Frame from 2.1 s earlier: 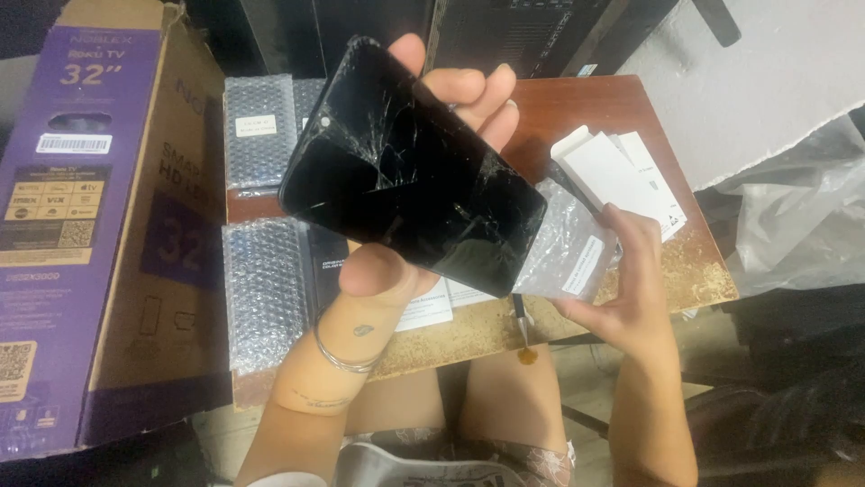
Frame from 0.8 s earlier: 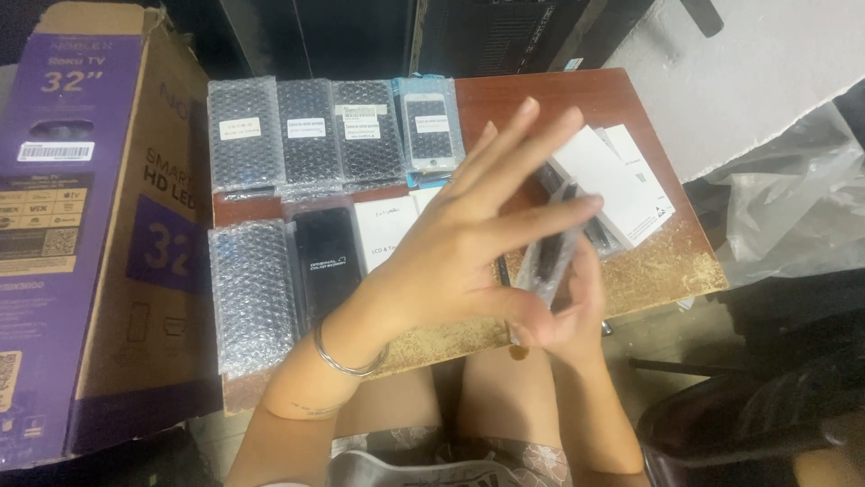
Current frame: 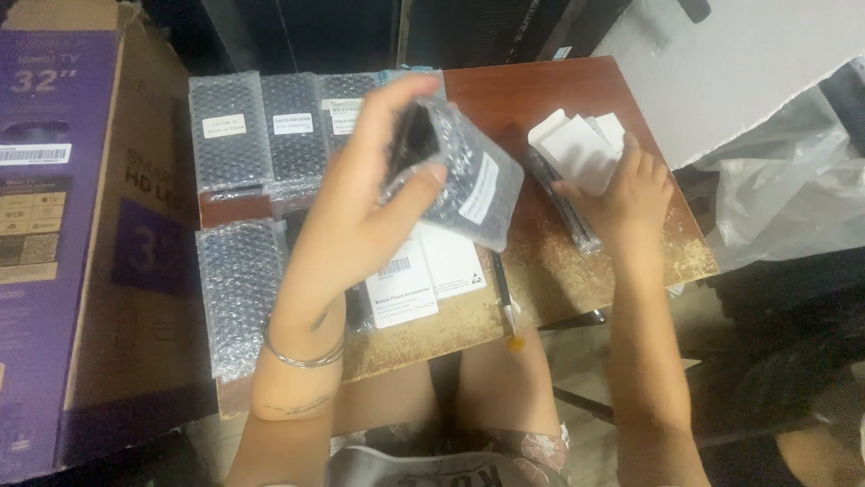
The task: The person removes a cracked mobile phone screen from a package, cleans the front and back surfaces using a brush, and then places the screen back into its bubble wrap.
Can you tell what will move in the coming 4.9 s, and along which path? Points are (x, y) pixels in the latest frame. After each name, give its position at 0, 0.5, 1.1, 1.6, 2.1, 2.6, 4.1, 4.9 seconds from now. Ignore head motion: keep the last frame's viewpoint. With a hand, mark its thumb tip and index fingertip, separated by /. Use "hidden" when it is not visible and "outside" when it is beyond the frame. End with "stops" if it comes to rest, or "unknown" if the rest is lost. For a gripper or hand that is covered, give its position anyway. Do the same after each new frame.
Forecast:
cracked black phone screen: (453, 169) (487, 141) (496, 166) hidden hidden hidden hidden hidden
labelled bubble wrap sleeve: (459, 176) (496, 143) (499, 170) hidden hidden hidden hidden hidden
white cardboard screen box: (584, 156) (599, 178) (608, 223) (572, 229) (587, 241) (581, 262) (571, 253) (445, 222)
left hand: (440, 165)/(435, 86) (462, 140)/(448, 58) (454, 156)/(447, 64) (562, 265)/(577, 152) (565, 286)/(558, 230) (538, 232)/(554, 205) (428, 253)/(457, 223) (293, 289)/(332, 286)
right hand: (554, 186)/(631, 135) (587, 233)/(625, 168) (577, 265)/(642, 181) (529, 268)/(602, 192) (545, 290)/(642, 217) (536, 284)/(637, 230) (532, 283)/(650, 199) (492, 245)/(503, 219)

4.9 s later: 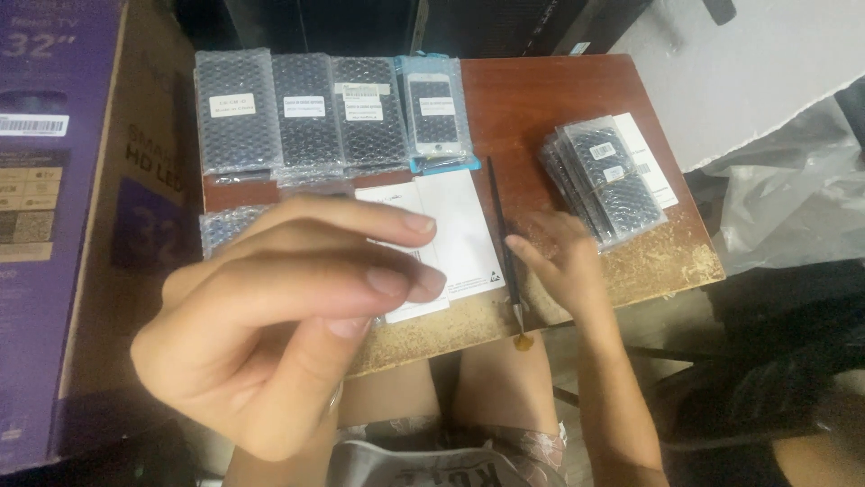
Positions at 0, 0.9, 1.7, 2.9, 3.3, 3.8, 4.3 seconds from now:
white cardboard screen box: (645, 160) (655, 152) (680, 192) (593, 161) (596, 157) (583, 168) (558, 160)
black brush with orange bristles: (504, 246) (504, 246) (504, 246) (769, 304) (828, 275) (784, 301) (727, 337)
left hand: (357, 287)/(395, 285) (429, 280)/(446, 282) (597, 193)/(576, 63) (479, 111)/(610, 109) (480, 112)/(611, 95) (459, 136)/(593, 118) (447, 115)/(585, 86)
right hand: (510, 243)/(521, 216) (659, 200)/(668, 177) (561, 267)/(549, 249) (753, 335)/(741, 298) outside (808, 332)/(762, 313) (730, 320)/(697, 308)

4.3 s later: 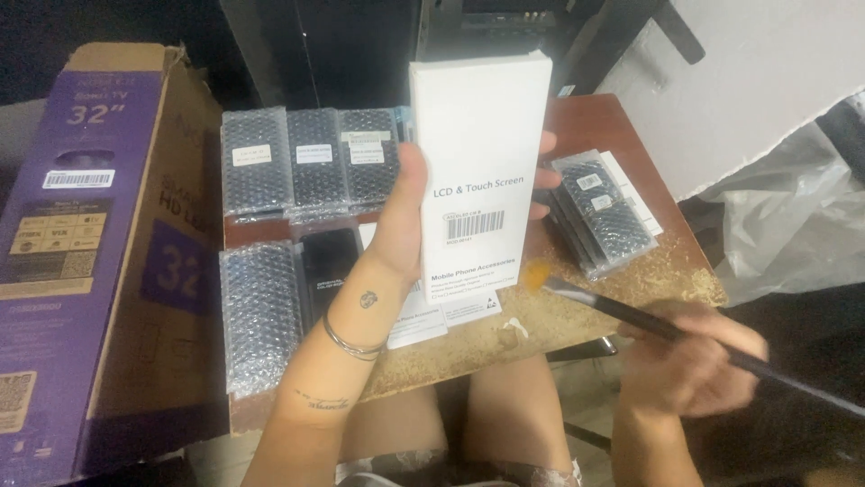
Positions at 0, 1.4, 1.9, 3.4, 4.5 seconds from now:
white cardboard screen box: (477, 176) (517, 226) (520, 212) (497, 209) (498, 179)
black brush with orange bristles: (683, 338) (550, 307) (525, 255) stops
left hand: (408, 148)/(533, 121) (514, 245)/(577, 180) (492, 249)/(593, 209) (507, 241)/(582, 222) (471, 173)/(473, 104)
right hand: (688, 324)/(662, 315) (552, 218)/(551, 237) (569, 254)/(571, 278) (547, 253)/(544, 267) (629, 306)/(638, 309)

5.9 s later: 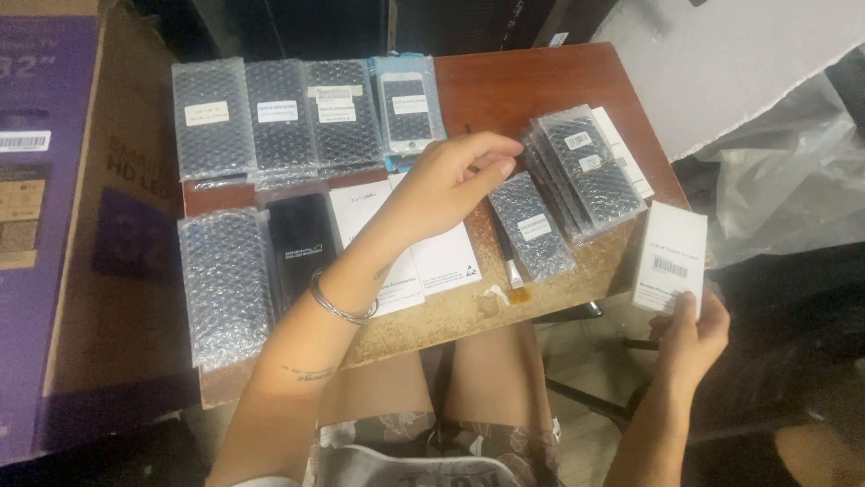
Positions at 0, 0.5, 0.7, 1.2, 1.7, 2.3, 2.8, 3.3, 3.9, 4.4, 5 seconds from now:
white cardboard screen box: (670, 260) (662, 237) stops
labelled bubble wrap sleeve: (531, 227) (531, 227) (530, 222) (533, 241) (541, 229) (563, 216) (645, 231) (639, 208) stops
cracked black phone screen: (531, 227) (531, 227) (530, 222) (534, 241) (537, 220) (491, 150) (330, 100) (356, 113) (353, 151) (328, 106) (336, 85)
black brush with orange bristles: (500, 237) (500, 237) (500, 237) (500, 237) (500, 237) (500, 237) (500, 237) (500, 237) (647, 228) (481, 198) (549, 179)
left hand: (507, 166)/(520, 153) (479, 142)/(488, 132) (484, 153)/(494, 146) (506, 181)/(514, 176) (507, 191)/(512, 178) (436, 113)/(431, 97) (197, 42)/(227, 17) (249, 38)/(304, 19) (249, 47)/(387, 43) (258, 55)/(394, 32) (222, 60)/outside
right hand: (687, 298)/(682, 290) (545, 265)/(597, 244) (520, 267)/(584, 254) (528, 280)/(583, 259) (553, 264)/(590, 246) (598, 260)/(613, 276) (649, 266)/(670, 273) (602, 266)/(599, 264) (599, 212)/(605, 211) (439, 174)/(474, 171) (445, 157)/(466, 165)

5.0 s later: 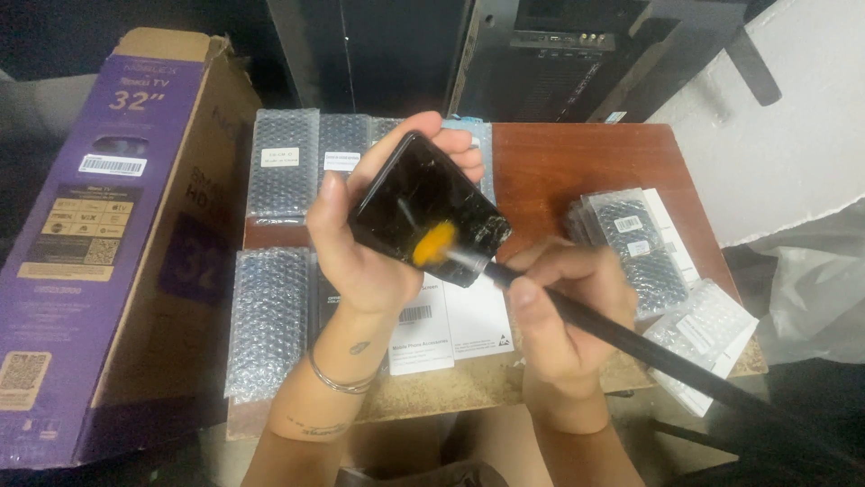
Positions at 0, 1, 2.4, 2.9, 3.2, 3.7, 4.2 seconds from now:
cracked black phone screen: (427, 210) (334, 199) (355, 179) (541, 248) (522, 254) (498, 234) (497, 226)
black brush with orange bristles: (622, 338) (510, 258) (600, 342) (646, 407) (637, 341) (700, 335) (667, 317)
left hand: (329, 174)/(437, 123) (193, 263)/(275, 94) (276, 226)/(409, 123) (507, 200)/(587, 264) (498, 190)/(535, 208) (484, 191)/(545, 234) (474, 186)/(543, 226)
right hand: (516, 283)/(532, 285) (440, 327)/(497, 216) (553, 303)/(513, 309) (662, 434)/(583, 340) (681, 388)/(598, 333) (674, 282)/(604, 294) (650, 293)/(590, 301)

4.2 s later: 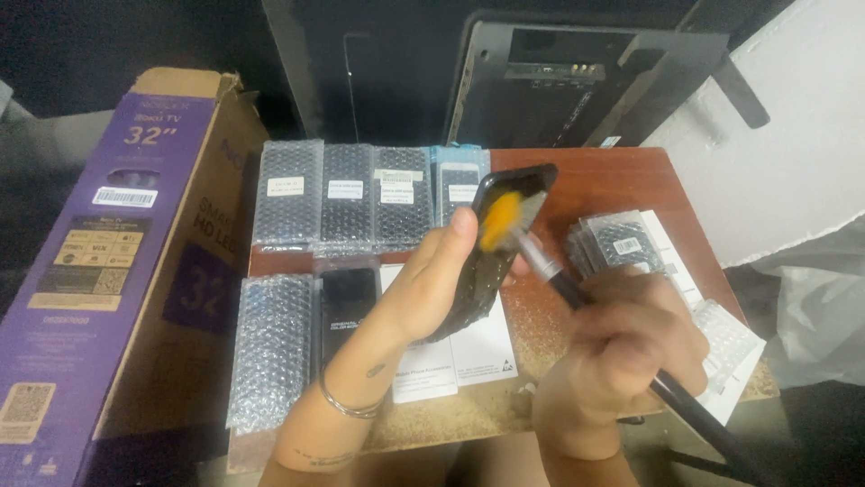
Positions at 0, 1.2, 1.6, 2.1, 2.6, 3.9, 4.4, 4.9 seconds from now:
cracked black phone screen: (489, 250) (370, 197) (351, 204) (348, 206) (334, 206) (361, 222) (375, 222) (402, 230)
black brush with orange bristles: (629, 345) (568, 377) (598, 356) (631, 339) (585, 381) (599, 368) (596, 392) (604, 386)
left hand: (465, 213)/(535, 250) (276, 212)/(431, 160) (251, 242)/(401, 167) (244, 224)/(382, 162) (228, 247)/(378, 157) (279, 282)/(419, 181) (294, 282)/(428, 183) (324, 293)/(461, 200)
right hand: (637, 316)/(582, 324) (546, 336)/(524, 352) (589, 326)/(549, 344) (678, 330)/(613, 341) (601, 353)/(555, 364) (589, 331)/(565, 343) (587, 312)/(545, 354) (589, 366)/(553, 365)

